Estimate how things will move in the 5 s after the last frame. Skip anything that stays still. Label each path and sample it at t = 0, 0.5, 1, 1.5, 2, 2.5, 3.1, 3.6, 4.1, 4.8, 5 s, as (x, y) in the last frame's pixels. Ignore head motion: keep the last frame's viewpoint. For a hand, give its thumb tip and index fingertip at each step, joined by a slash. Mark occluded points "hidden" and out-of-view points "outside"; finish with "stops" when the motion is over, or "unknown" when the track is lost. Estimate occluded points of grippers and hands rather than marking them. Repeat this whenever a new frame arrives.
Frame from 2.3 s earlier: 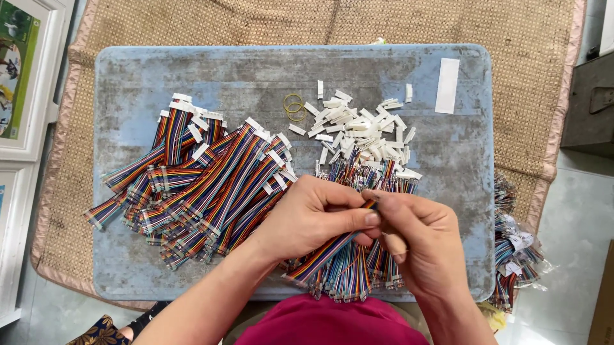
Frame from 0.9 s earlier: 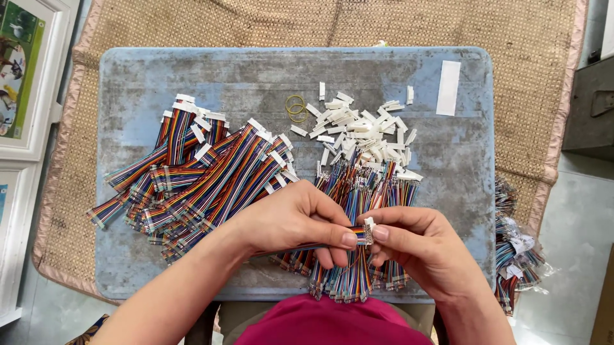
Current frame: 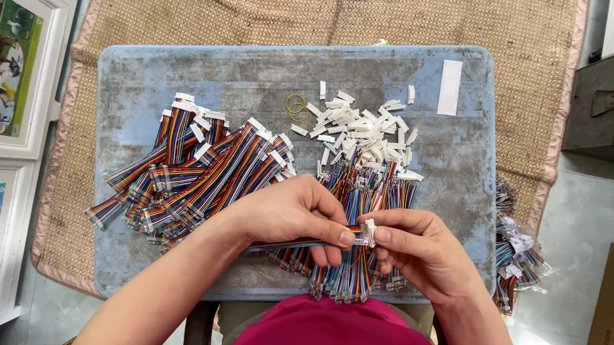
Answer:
rainbow ribbon cable: (307, 241) (306, 241) (312, 234) (308, 239) (317, 217) (316, 217) (300, 208) (299, 212) (310, 220) (224, 191) (225, 200)
white plastic connector housing: (370, 231) (369, 230) (366, 223) (358, 233) (363, 211) (364, 211) (364, 208) (360, 207) (360, 212) (245, 147) (242, 148)
left hand: (352, 243)/(343, 251) (352, 241)/(341, 247) (355, 234)/(347, 243) (347, 242)/(329, 258) (349, 222)/(327, 236) (346, 225)/(343, 206) (350, 216)/(344, 214) (347, 215)/(347, 213) (345, 216)/(331, 218) (239, 161)/(235, 147) (289, 190)/(291, 181)
right hand: (378, 238)/(362, 219) (374, 236)/(366, 223) (367, 233)/(368, 222) (356, 241)/(357, 236) (364, 220)/(365, 211) (366, 216)/(366, 210) (367, 210)/(363, 203) (362, 209)/(359, 201) (363, 218)/(359, 208) (371, 108)/(387, 75) (350, 137)/(355, 109)

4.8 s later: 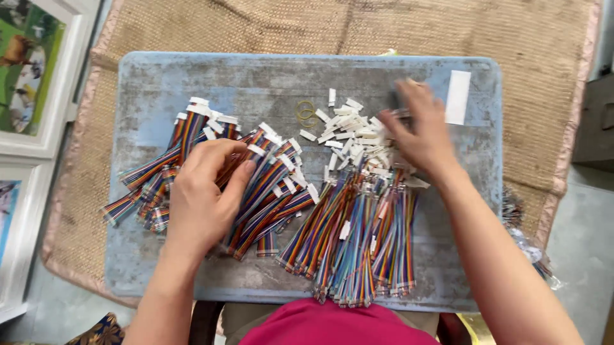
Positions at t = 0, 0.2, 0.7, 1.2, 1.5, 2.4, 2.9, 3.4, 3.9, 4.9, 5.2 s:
handful of white connector housings: hidden hidden (407, 131) (460, 137) (473, 141) (442, 229) hidden hidden hidden hidden hidden
rainbow ribbon cable: hidden hidden hidden hidden hidden (412, 145) (387, 141) (370, 146) (359, 168) (348, 238) (345, 239)
left hand: (251, 163)/(248, 149) (298, 192)/(301, 184) (382, 309)/(380, 282) (410, 296)/(401, 283) (403, 290)/(416, 276) (434, 208)/(439, 194) (409, 181)/(416, 170) (399, 178)/(405, 170) (344, 108)/(362, 107) (400, 219)/(399, 224) (396, 217)/(395, 222)
right hand: (379, 115)/(395, 84) (358, 143)/(363, 116) (393, 104)/(393, 123) (476, 119)/(473, 113) (478, 115)/(469, 105) (434, 186)/(412, 203) (389, 209)/(395, 233) (385, 211)/(395, 242) (377, 231)/(354, 232) (401, 195)/(390, 202) (400, 197)/(391, 199)

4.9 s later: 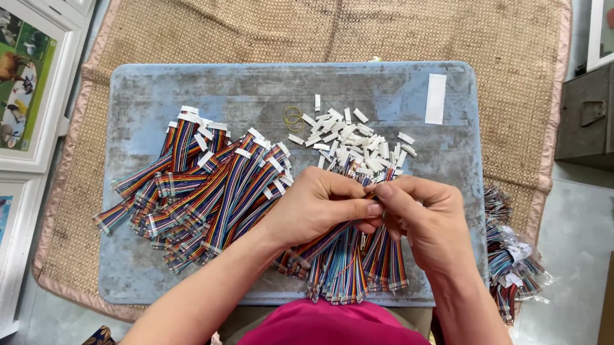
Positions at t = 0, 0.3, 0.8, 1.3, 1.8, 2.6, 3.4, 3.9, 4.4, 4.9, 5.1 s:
handful of white connector housings: hidden hidden (400, 231) (386, 208) (384, 224) (389, 226) (394, 229) (388, 227) (387, 228) (387, 228) (391, 225)
rainbow ribbon cable: (333, 232) (330, 233) (332, 223) (319, 213) (311, 234) (307, 239) (299, 240) (296, 242) (298, 239) (299, 238) (299, 234)
white plastic connector housing: hidden hidden hidden hidden (372, 198) (360, 220) (362, 227) (358, 228) (359, 231) (361, 231) (357, 223)
left hand: (380, 210)/(380, 215) (376, 208)/(376, 214) (379, 204)/(384, 206) (356, 192)/(362, 194) (351, 216)/(357, 218) (350, 235)/(351, 244) (348, 235)/(346, 244) (345, 240)/(340, 245) (346, 239)/(340, 247) (348, 239)/(342, 245) (344, 232)/(339, 240)
right hand: (380, 188)/(371, 196) (380, 191)/(373, 194) (384, 183)/(371, 185) (395, 187)/(370, 170) (371, 204)/(355, 188) (365, 225)/(355, 215) (369, 232)/(359, 217) (365, 231)/(357, 219) (366, 234)/(359, 223) (368, 234)/(360, 224) (360, 230)/(362, 222)

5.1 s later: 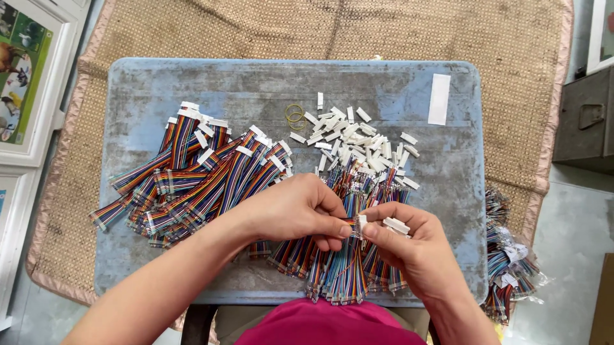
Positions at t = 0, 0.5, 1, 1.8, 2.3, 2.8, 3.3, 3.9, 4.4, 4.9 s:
handful of white connector housings: (396, 226) (395, 226) (391, 227) (384, 216) (380, 216) (378, 220) (382, 220) (395, 221) (380, 224) hidden
rainbow ribbon cable: (303, 234) (306, 236) (311, 237) (295, 242) (300, 243) (310, 235) (311, 238) (321, 243) (311, 249) (247, 217)
white plastic connector housing: (362, 223) (363, 220) (360, 224) (352, 221) (351, 217) (352, 221) (353, 220) (366, 223) (354, 230) (267, 155)
left hand: (349, 232)/(344, 241) (349, 232)/(345, 246) (351, 229)/(338, 247) (331, 219)/(327, 234) (340, 213)/(339, 224) (338, 216)/(328, 223) (339, 229)/(327, 244) (354, 228)/(347, 242) (337, 230)/(322, 232) (254, 163)/(253, 166)
right hand: (364, 231)/(366, 222) (364, 227)/(369, 219) (357, 229)/(361, 223) (354, 222)/(352, 216) (350, 219)/(355, 215) (346, 223)/(350, 218) (351, 224)/(356, 214) (364, 225)/(363, 216) (350, 228)/(350, 222) (413, 189)/(394, 201)

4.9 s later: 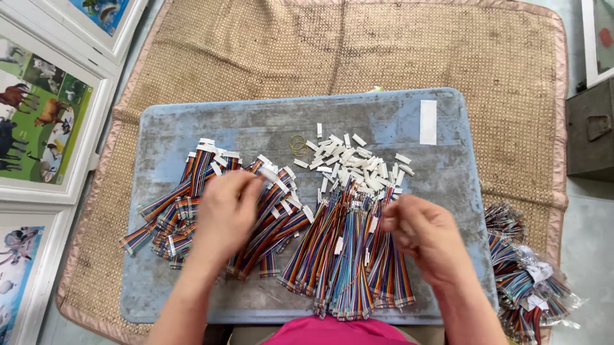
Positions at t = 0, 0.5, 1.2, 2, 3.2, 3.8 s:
handful of white connector housings: hidden hidden hidden (429, 241) (414, 205) hidden
rainbow ribbon cable: (245, 213) (226, 212) stops
white plastic connector housing: (268, 173) (254, 183) stops
left hand: (260, 183)/(259, 187) (285, 223)/(253, 174) (344, 246)/(342, 239) (343, 242)/(333, 237) (330, 230)/(327, 206) (362, 254)/(347, 252)
right hand: (403, 201)/(388, 213) (427, 206)/(408, 215) (373, 238)/(377, 219) (427, 224)/(420, 228) (382, 192)/(380, 197) (369, 263)/(380, 284)

